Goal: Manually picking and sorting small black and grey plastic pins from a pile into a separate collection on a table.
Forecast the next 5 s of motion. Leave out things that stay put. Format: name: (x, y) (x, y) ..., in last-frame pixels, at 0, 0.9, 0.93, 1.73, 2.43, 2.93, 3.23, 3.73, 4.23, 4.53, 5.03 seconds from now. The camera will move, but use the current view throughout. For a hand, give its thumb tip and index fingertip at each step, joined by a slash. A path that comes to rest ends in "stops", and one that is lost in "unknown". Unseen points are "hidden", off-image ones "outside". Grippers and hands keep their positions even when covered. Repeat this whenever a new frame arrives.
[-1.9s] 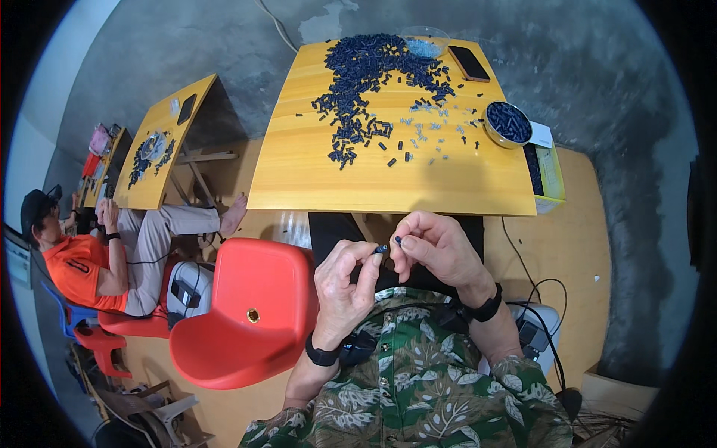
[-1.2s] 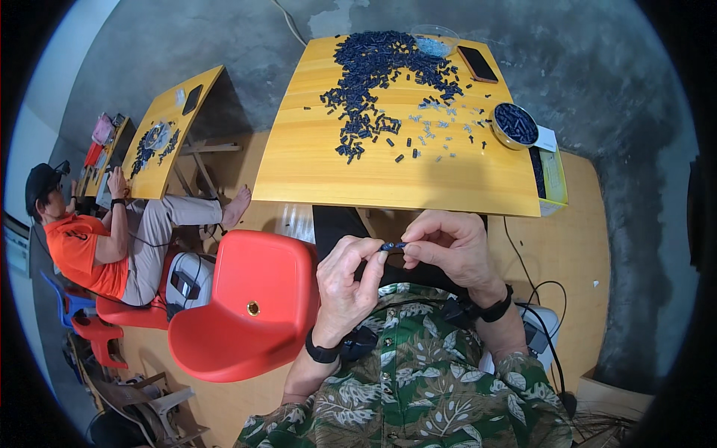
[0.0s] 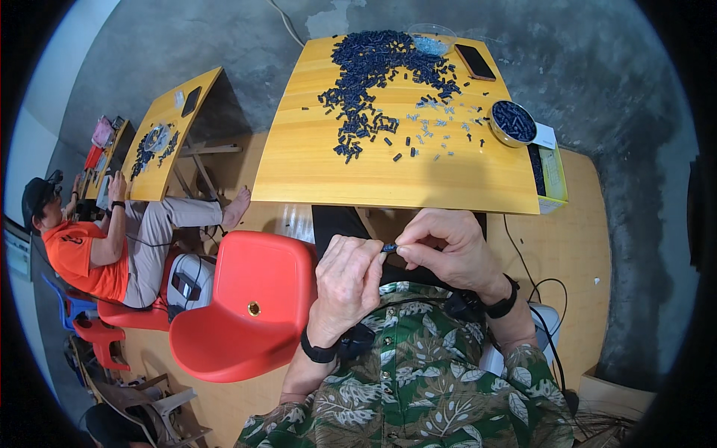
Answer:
black plastic pin housing: (397, 157) (397, 157) (397, 157) (397, 157) (397, 157) (397, 157) (397, 159) hidden hidden hidden (374, 238)
left hand: (381, 251)/(380, 247) (381, 249)/(380, 246) (382, 249)/(381, 246) (382, 255)/(381, 251) (360, 248)/(358, 229) (373, 244)/(372, 231) (359, 245)/(356, 233) (375, 244)/(380, 227) (377, 247)/(380, 232) (374, 247)/(374, 238) (374, 243)/(372, 235)
right hand: (403, 248)/(402, 247) (401, 234)/(393, 239) (402, 232)/(392, 238) (380, 243)/(391, 257) (496, 126)/(502, 125) (438, 139)/(438, 142) (407, 159)/(400, 160) (385, 234)/(386, 238) (387, 242)/(383, 242) (383, 243)/(382, 239) (380, 240)/(380, 235)

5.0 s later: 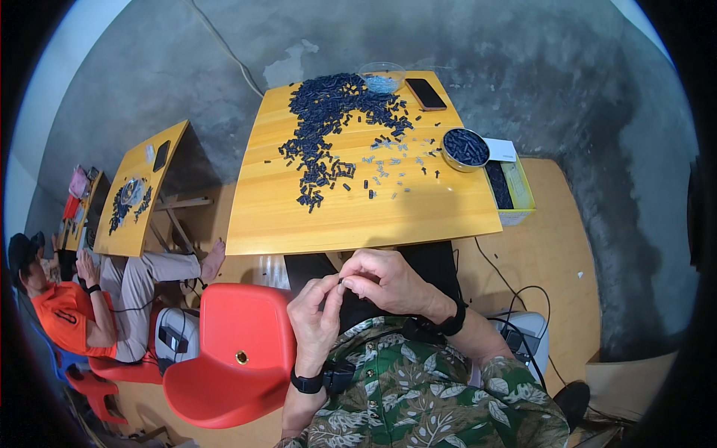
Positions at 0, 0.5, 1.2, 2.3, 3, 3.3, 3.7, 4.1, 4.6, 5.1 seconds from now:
right hand: (347, 282)/(347, 278) (388, 182)/(389, 182) (389, 160)/(391, 161) (387, 200)/(375, 194) (409, 170)/(408, 169) (397, 164)/(396, 162) (397, 152)/(402, 151) (410, 161)/(412, 164) (401, 168)/(405, 168) (400, 147)/(404, 149)

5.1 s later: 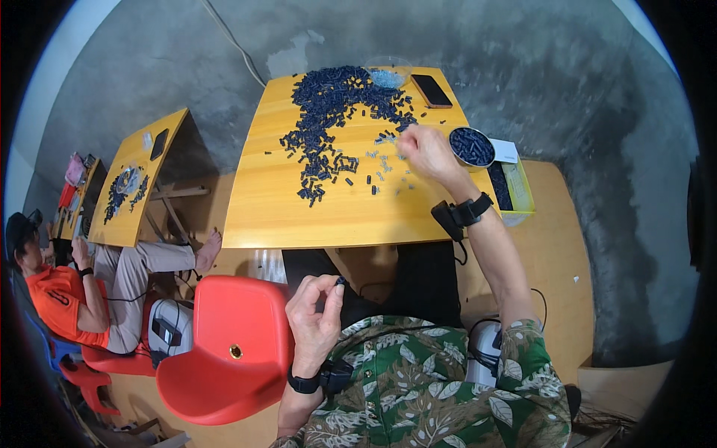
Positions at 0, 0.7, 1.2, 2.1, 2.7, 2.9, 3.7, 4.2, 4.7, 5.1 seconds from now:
right hand: (406, 143)/(410, 146) (385, 170)/(395, 149) (387, 152)/(399, 140) (419, 130)/(416, 124) (419, 132)/(420, 132) (404, 135)/(405, 139) (374, 260)/(357, 263) (367, 264)/(354, 266) (363, 273)/(360, 270) (362, 280)/(362, 275)

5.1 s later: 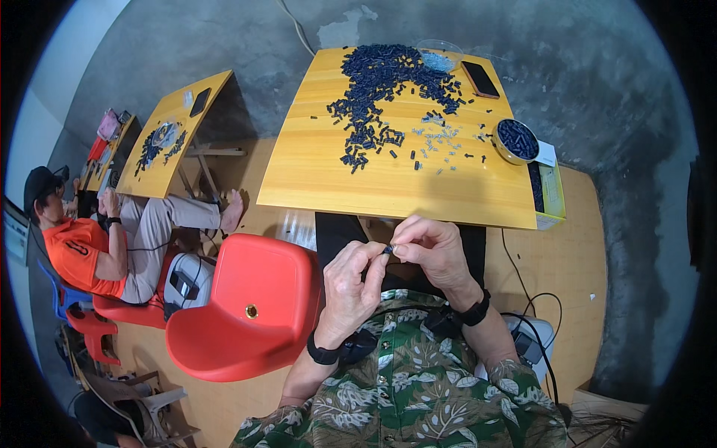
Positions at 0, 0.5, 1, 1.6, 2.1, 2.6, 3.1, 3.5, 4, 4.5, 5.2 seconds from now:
black plastic pin housing: (388, 251) (389, 256) (372, 250) (369, 246) (369, 247) (370, 247) (372, 248) (370, 247) (384, 250) stops
black plastic pin cap: hidden hidden hidden hidden (362, 183) (363, 182) (364, 180) (382, 219) (396, 247) stops
left hand: (383, 254)/(382, 250) (383, 258)/(381, 253) (370, 254)/(369, 248) (365, 252)/(363, 247) (365, 252)/(363, 247) (365, 253)/(364, 248) (368, 253)/(367, 248) (367, 252)/(365, 246) (380, 255)/(380, 249) unknown
right hand: (397, 248)/(397, 243) (398, 254)/(398, 248) (381, 243)/(381, 247) (375, 161)/(370, 158) (368, 166)/(363, 161) (361, 190)/(363, 181) (370, 184)/(366, 177) (387, 216)/(383, 212) (404, 247)/(396, 237) (405, 247)/(398, 237) (405, 249)/(403, 241)

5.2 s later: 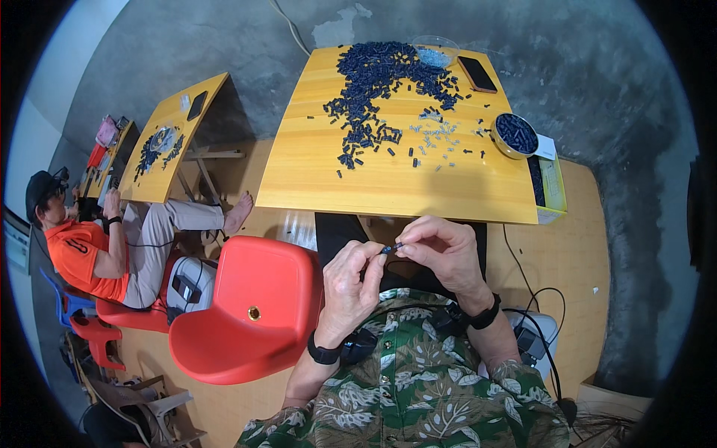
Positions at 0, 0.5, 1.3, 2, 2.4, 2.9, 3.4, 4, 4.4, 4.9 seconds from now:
left hand: (381, 255)/(381, 251) (382, 255)/(381, 252) (385, 257)/(383, 255) (382, 253)/(382, 250) (384, 254)/(384, 247) (388, 256)/(389, 249) (391, 263)/(390, 259) (391, 263)/(389, 257) (376, 253)/(373, 238) (376, 251)/(375, 239)
right hand: (405, 248)/(402, 240) (403, 250)/(400, 243) (404, 238)/(399, 240) (400, 237)/(397, 251) (397, 237)/(392, 250) (401, 245)/(385, 252) (393, 256)/(379, 260) (386, 255)/(376, 259) (493, 149)/(494, 144) (507, 120)/(511, 122)

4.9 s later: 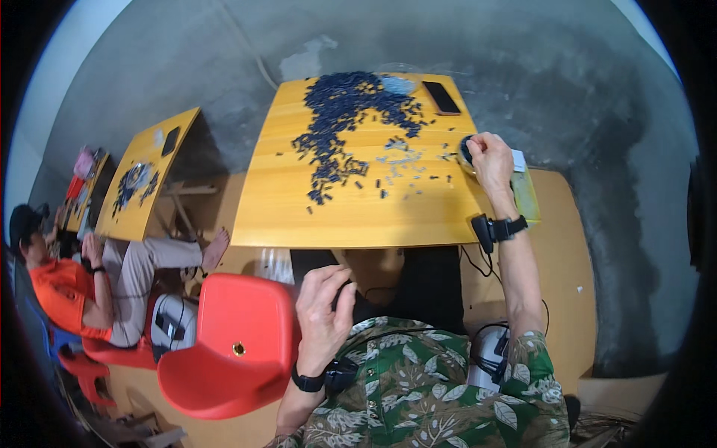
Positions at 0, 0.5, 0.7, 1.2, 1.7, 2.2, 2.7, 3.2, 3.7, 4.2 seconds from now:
black plastic pin housing: (358, 185) (358, 185) (356, 185) (353, 221) (350, 276) (349, 282) (351, 282) (347, 281) stops
right hand: (470, 142)/(474, 143) (379, 176)/(378, 178) (363, 183)/(366, 180) (353, 214)/(353, 209) (357, 272)/(348, 268) (363, 284)/(350, 273) (359, 282)/(354, 278) (357, 274)/(352, 275) (438, 182)/(438, 182) (440, 172)/(437, 170)

